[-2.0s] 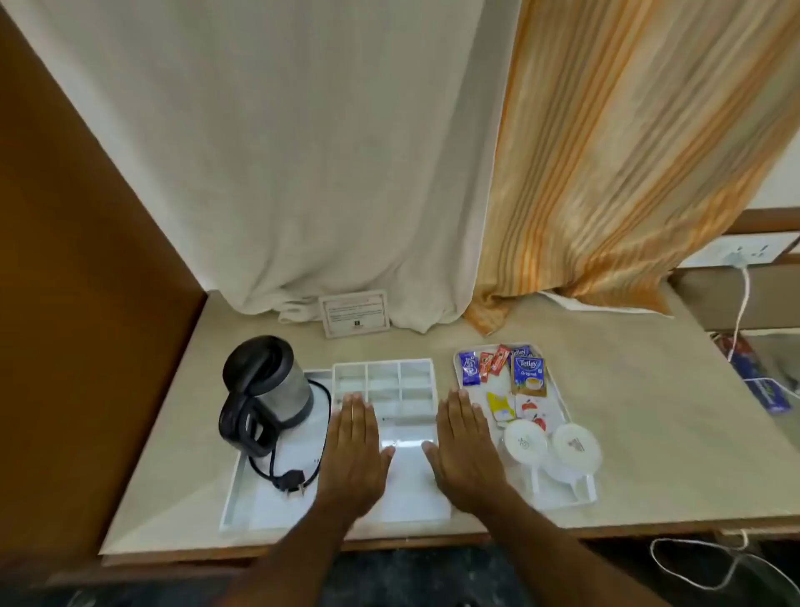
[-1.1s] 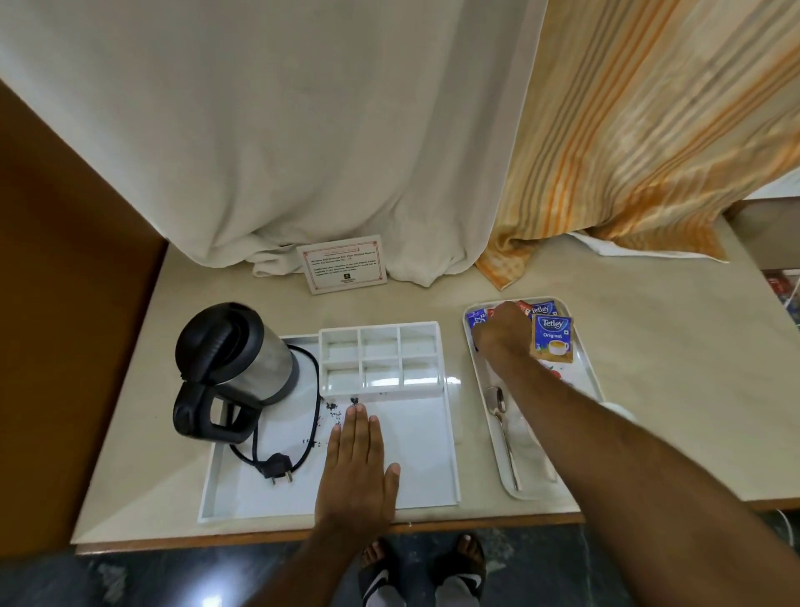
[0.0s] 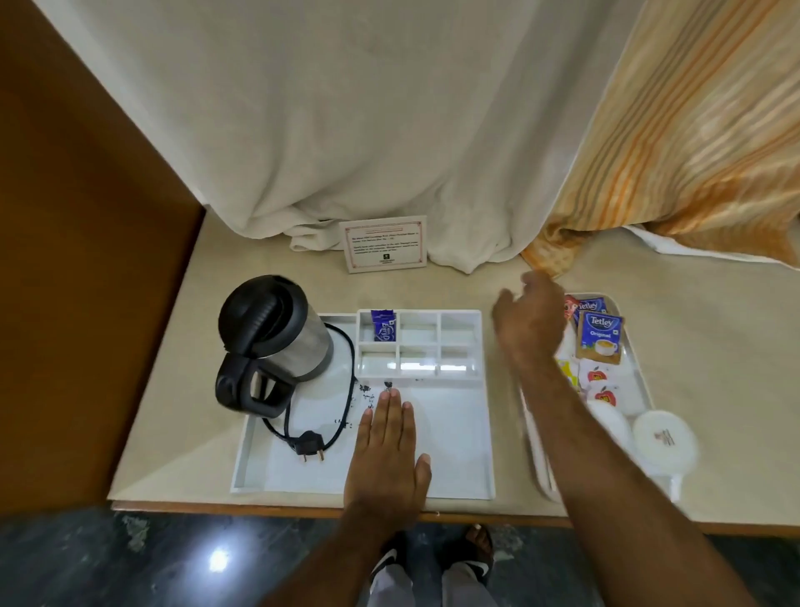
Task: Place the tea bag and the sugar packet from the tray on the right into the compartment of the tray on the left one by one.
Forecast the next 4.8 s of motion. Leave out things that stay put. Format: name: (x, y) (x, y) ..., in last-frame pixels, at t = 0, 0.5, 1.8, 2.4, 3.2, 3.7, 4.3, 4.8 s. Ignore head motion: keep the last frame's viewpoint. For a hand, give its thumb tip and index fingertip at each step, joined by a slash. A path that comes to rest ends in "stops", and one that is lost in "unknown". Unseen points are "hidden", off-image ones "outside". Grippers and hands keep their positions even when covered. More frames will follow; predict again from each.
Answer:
red coffee sachets: (570, 307) (539, 307) (417, 323) stops
blue Tetley tea bags: (599, 334) (599, 334) (599, 334) (593, 331) (584, 335) (587, 336) (454, 315) (448, 325)
right hand: (507, 292)/(525, 277) (539, 316)/(552, 316) (485, 295)/(488, 267) (609, 346)/(589, 312) (583, 337)/(570, 313) (596, 337)/(591, 324) (460, 328)/(457, 311) (454, 324)/(461, 310)

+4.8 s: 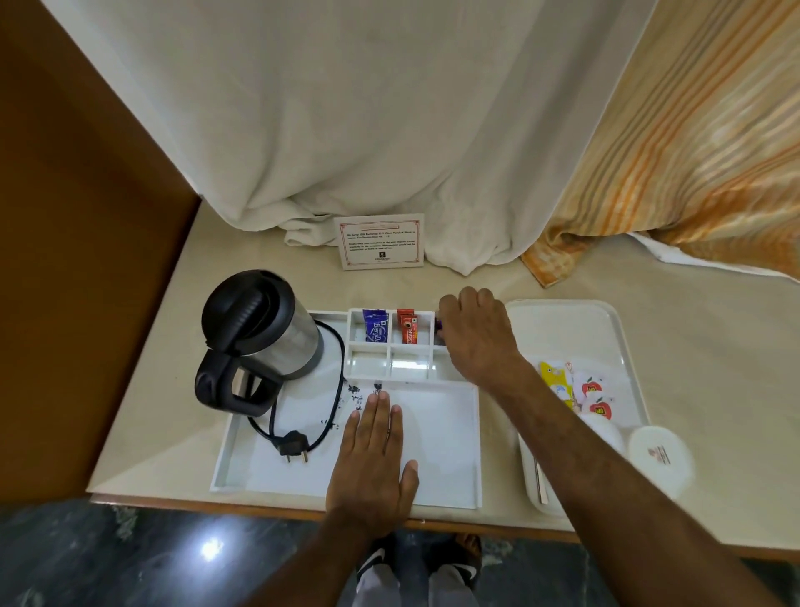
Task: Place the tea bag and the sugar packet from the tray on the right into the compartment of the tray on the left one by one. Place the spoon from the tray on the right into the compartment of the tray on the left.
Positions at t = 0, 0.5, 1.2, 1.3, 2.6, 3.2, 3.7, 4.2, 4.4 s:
yellow sachets: (556, 380) (552, 378) (361, 365) (365, 361) stops
white and red sugar packets: (596, 398) (596, 398) (596, 398) (596, 398) (413, 362) stops
metal spoon: (540, 476) (540, 476) (540, 476) (540, 476) (540, 476) (540, 476) (541, 452) (461, 447) (459, 421)
right hand: (447, 326)/(455, 312) (563, 397)/(547, 369) (379, 356)/(364, 349) (377, 356)/(360, 337) (424, 359)/(417, 347) (442, 361)/(449, 339) (530, 395)/(516, 393) (460, 390)/(463, 386) (455, 392)/(465, 390)

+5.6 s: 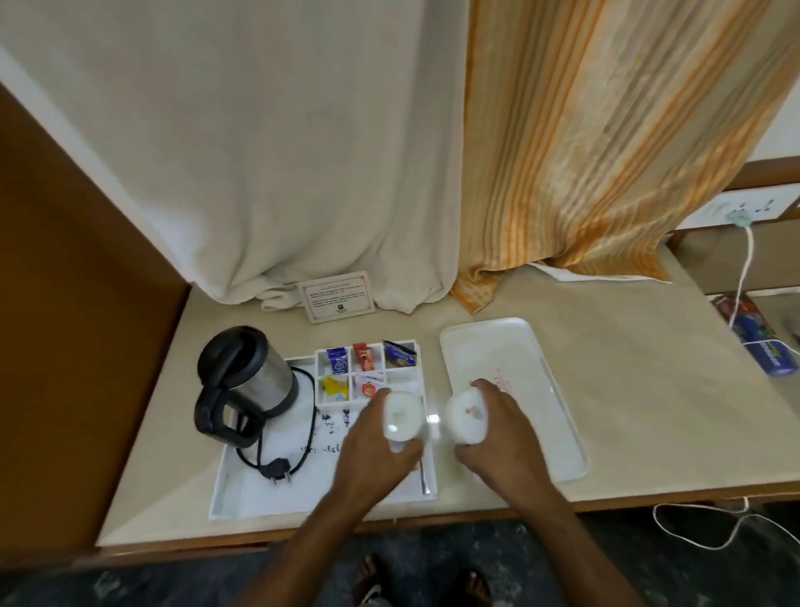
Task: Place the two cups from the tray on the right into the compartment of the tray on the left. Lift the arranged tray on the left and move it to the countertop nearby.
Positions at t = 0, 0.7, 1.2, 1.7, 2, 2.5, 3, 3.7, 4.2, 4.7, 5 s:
blue sachets: (338, 360) (338, 360) (338, 360) (294, 374) (190, 432) outside outside outside outside outside outside
red coffee sachets: (364, 357) (364, 357) (364, 357) (324, 361) (225, 405) outside outside outside outside outside outside
blue Tetley tea bags: (400, 354) (400, 354) (400, 354) (357, 341) (255, 373) outside outside outside outside outside outside
yellow sachets: (334, 387) (334, 387) (334, 387) (302, 403) (208, 460) outside outside outside outside outside outside
white and red sugar packets: (369, 386) (369, 386) (369, 386) (340, 389) (252, 429) outside outside outside outside outside outside
metal spoon: (421, 471) (421, 471) (421, 471) (408, 419) (338, 442) outside outside outside outside outside outside
white cup with dark logo: (401, 417) (327, 439) (327, 439) (314, 463) (234, 521) outside outside outside outside outside outside
white cup with red logo: (468, 417) (378, 433) (378, 433) (368, 435) (291, 466) outside outside outside outside outside outside
white tray with compartments: (325, 433) (325, 433) (325, 433) (306, 454) (233, 517) outside outside outside outside outside outside
steel and black electric kettle: (245, 378) (245, 378) (245, 378) (192, 432) (60, 540) outside outside outside outside outside outside
left hand: (423, 442)/(408, 399) (327, 479)/(300, 414) (231, 445)/(233, 439) (195, 523)/(199, 505) outside outside outside outside outside outside outside
right hand: (454, 449)/(472, 386) (357, 486)/(393, 391) (420, 401)/(416, 410) (396, 382)/(397, 382) (315, 402)/(321, 411) outside outside outside outside outside outside

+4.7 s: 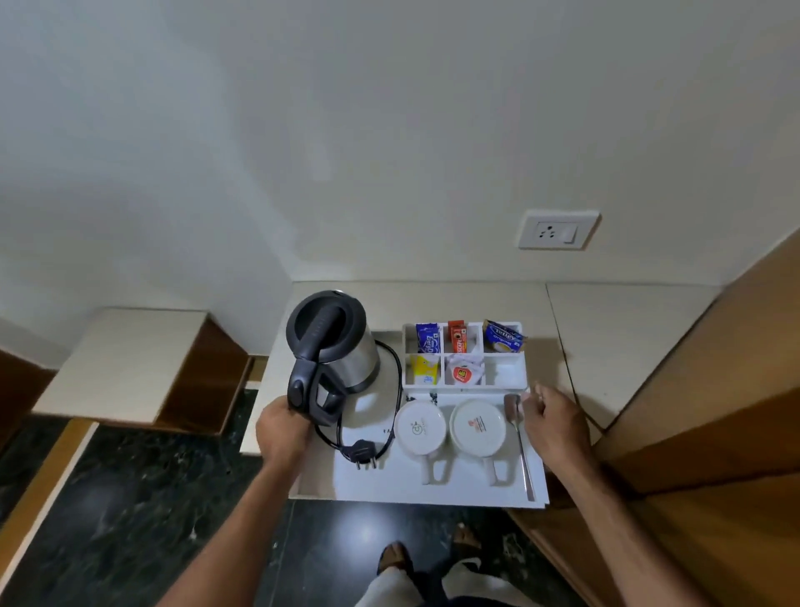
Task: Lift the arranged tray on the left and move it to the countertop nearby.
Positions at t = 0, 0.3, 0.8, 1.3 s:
blue sachets: (428, 338) (425, 338) (424, 329) (421, 320)
red coffee sachets: (458, 337) (452, 338) (449, 329) (445, 319)
blue Tetley tea bags: (502, 337) (489, 339) (484, 329) (474, 319)
yellow sachets: (424, 368) (420, 365) (419, 354) (416, 346)
white and red sugar packets: (465, 370) (457, 368) (453, 356) (451, 348)
metal spoon: (520, 442) (499, 430) (495, 412) (495, 419)
white cup with dark logo: (420, 428) (415, 413) (415, 397) (413, 388)
white cup with red logo: (478, 428) (465, 415) (460, 398) (460, 389)
white tray with compartments: (418, 417) (411, 403) (412, 389) (412, 383)
steel and black electric kettle: (331, 345) (345, 340) (347, 334) (346, 323)
left hand: (306, 403)/(310, 416) (311, 394)/(320, 401) (314, 387)/(323, 390) (286, 314)/(280, 319)
right hand: (531, 395)/(532, 415) (512, 390)/(509, 402) (503, 377)/(504, 379) (487, 327)/(495, 311)

